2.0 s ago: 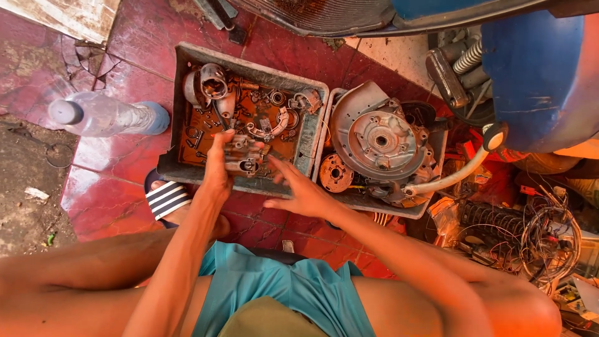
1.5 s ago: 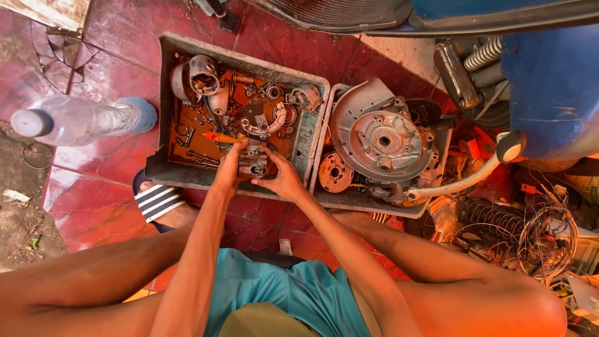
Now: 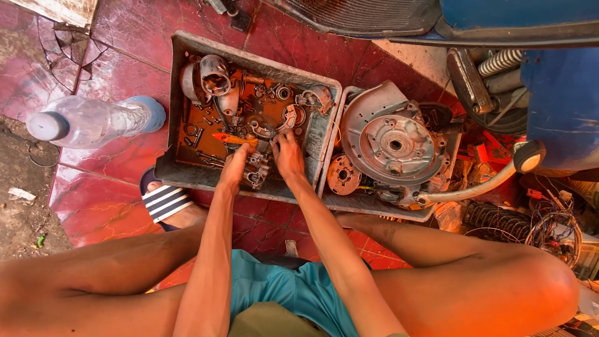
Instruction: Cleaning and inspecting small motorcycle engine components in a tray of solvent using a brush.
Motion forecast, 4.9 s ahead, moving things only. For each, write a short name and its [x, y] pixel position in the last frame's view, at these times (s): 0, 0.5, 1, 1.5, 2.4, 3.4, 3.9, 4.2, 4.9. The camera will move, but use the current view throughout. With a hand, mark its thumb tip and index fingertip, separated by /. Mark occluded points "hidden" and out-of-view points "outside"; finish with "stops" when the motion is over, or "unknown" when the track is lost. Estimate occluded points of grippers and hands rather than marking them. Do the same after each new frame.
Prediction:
grey metal carburetor body: [256, 169] [262, 167] [257, 164] [262, 168] [260, 166] [278, 141] [297, 155] [296, 158] [286, 148]
small metal carburetor cover with rod: hidden hidden [276, 152] [285, 159] [293, 150] [309, 117] [342, 177] [346, 169] [340, 169]
left hand: [253, 147]/[250, 154] [262, 144]/[251, 151] [253, 140]/[253, 139] [260, 148]/[257, 152] [258, 146]/[261, 153] [263, 112]/[281, 121] [284, 122]/[297, 115] [330, 137]/[304, 140] [309, 132]/[286, 135]
right hand: [272, 143]/[274, 142] [271, 146]/[279, 142] [280, 149]/[272, 150] [279, 161]/[278, 159] [286, 143]/[283, 150] [317, 129]/[300, 100] [352, 191]/[336, 161] [355, 170]/[339, 150] [348, 164]/[335, 153]

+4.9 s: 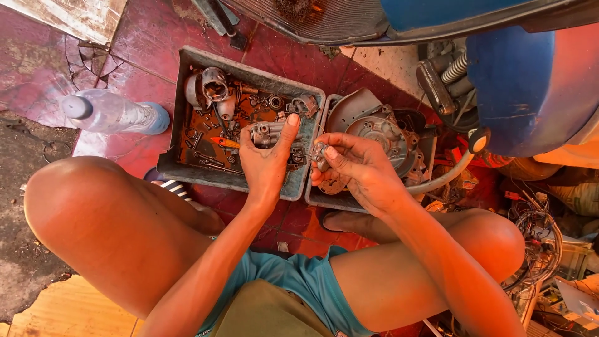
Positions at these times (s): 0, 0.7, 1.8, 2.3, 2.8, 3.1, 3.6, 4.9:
grey metal carburetor body: [274, 139] [273, 138] [282, 145] [294, 164] [295, 166] [296, 169] [294, 162] [291, 162]
small metal carburetor cover with rod: [320, 155] [321, 158] [307, 153] [305, 168] stops
left hand: [293, 123]/[275, 129] [302, 120]/[268, 124] [316, 130]/[267, 127] [301, 148]/[301, 150] [301, 151]/[299, 157] [309, 150]/[302, 159] [303, 146]/[294, 159] [284, 130]/[266, 144]
right hand: [326, 150]/[317, 143] [327, 149]/[320, 145] [301, 158]/[306, 148] [306, 160]/[297, 151] [309, 159]/[301, 158] [310, 154]/[305, 157] [312, 157]/[307, 157] [321, 163]/[304, 154]

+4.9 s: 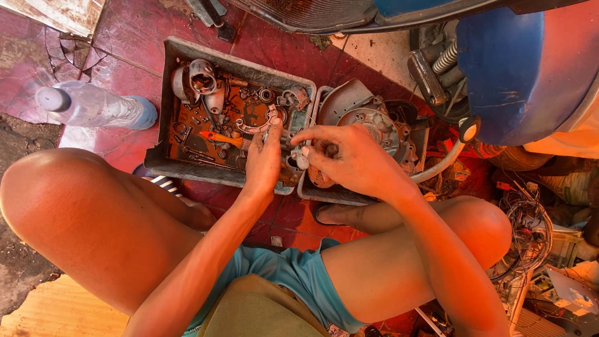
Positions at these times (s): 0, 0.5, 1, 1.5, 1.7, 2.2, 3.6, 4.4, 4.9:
left hand: [277, 119]/[259, 135] [287, 122]/[265, 135] [287, 123]/[266, 136] [292, 123]/[267, 138] [289, 125]/[266, 138] [285, 123]/[263, 136] [279, 120]/[259, 133] stops
right hand: [315, 150]/[297, 141] [303, 166]/[300, 155] [301, 167]/[305, 162] [303, 152]/[307, 149] [306, 148]/[312, 147] [313, 150]/[318, 148] [305, 155]/[301, 146] [320, 150]/[309, 141] [317, 153]/[319, 148]

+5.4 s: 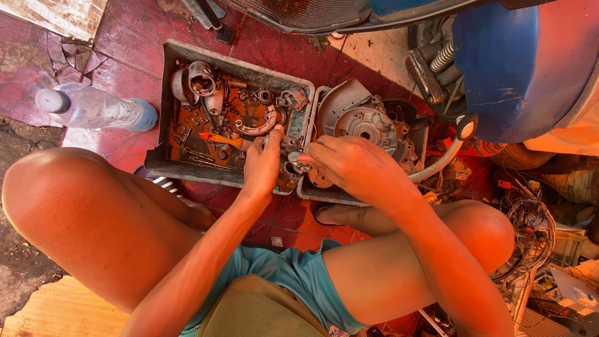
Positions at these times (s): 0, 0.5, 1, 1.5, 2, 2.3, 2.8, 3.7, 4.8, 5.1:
grey metal carburetor body: [284, 158] [283, 160] [282, 157] [279, 149] [270, 145] stops
small metal carburetor cover with rod: [298, 160] [297, 160] [295, 155] [294, 152] [291, 144] [290, 146] [289, 145] [289, 149] [292, 142] [294, 151]
left hand: [291, 121]/[268, 135] [282, 126]/[263, 141] [279, 126]/[266, 141] [287, 125]/[257, 134] [285, 118]/[254, 125] [282, 114]/[251, 121] [278, 117]/[251, 123] [273, 118]/[244, 127] [279, 119]/[251, 128] [278, 112]/[248, 123]
right hand: [316, 158]/[317, 157] [311, 161]/[313, 161] [309, 154]/[308, 149] [302, 145]/[312, 157] [283, 154]/[301, 125] [285, 153]/[287, 129] [283, 156]/[282, 132] [282, 158]/[277, 141] [291, 144]/[295, 129] [287, 162]/[284, 131]

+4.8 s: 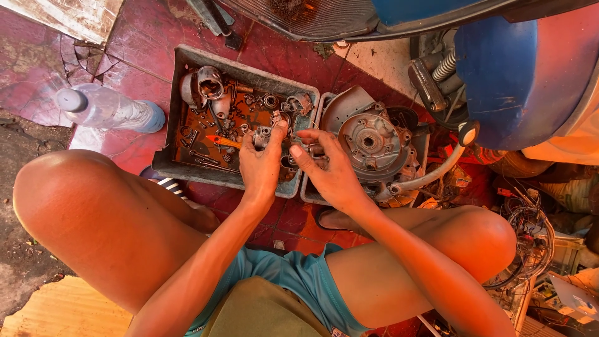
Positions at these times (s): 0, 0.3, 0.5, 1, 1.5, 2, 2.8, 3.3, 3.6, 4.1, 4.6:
small metal carburetor cover with rod: [297, 145] [299, 153] [299, 152] [300, 150] [302, 150] [302, 152] [300, 158] [297, 161] stops
left hand: [284, 123]/[256, 131] [284, 115]/[253, 127] [282, 116]/[252, 128] [285, 132]/[264, 122] [292, 137]/[263, 127] [298, 129]/[252, 130] [284, 140]/[253, 140] [279, 136]/[250, 143] [277, 140]/[250, 146] [271, 141]/[245, 147] [274, 142]/[244, 146]
right hand: [297, 147]/[300, 133] [292, 163]/[289, 134] [290, 167]/[289, 132] [294, 162]/[290, 129] [319, 144]/[300, 134] [306, 147]/[309, 143] [304, 153]/[305, 153] [298, 156]/[304, 152] [296, 171]/[303, 163] [295, 170]/[299, 163] [290, 176]/[289, 153]

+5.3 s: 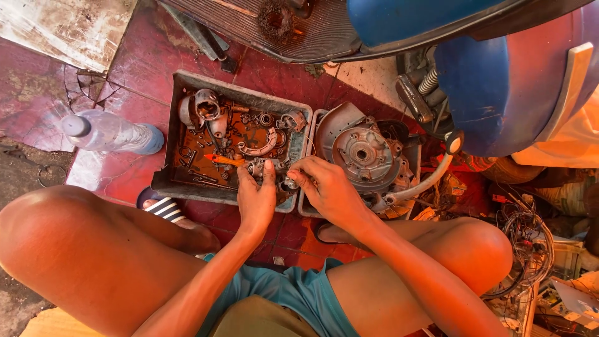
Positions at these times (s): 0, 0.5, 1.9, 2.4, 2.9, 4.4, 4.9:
grey metal carburetor body: [270, 173] [272, 175] [272, 180] [274, 182] [268, 175] [252, 181] [263, 152]
left hand: [269, 160]/[241, 165] [270, 162]/[247, 166] [274, 166]/[246, 173] [277, 170]/[249, 175] [267, 164]/[262, 176] [246, 155]/[236, 166] [266, 137]/[254, 142]
right hand: [293, 172]/[289, 174] [291, 172]/[289, 168] [295, 194]/[295, 179] [300, 191]/[296, 181] [307, 165]/[299, 167] [262, 177]/[260, 176] [269, 148]/[271, 138]

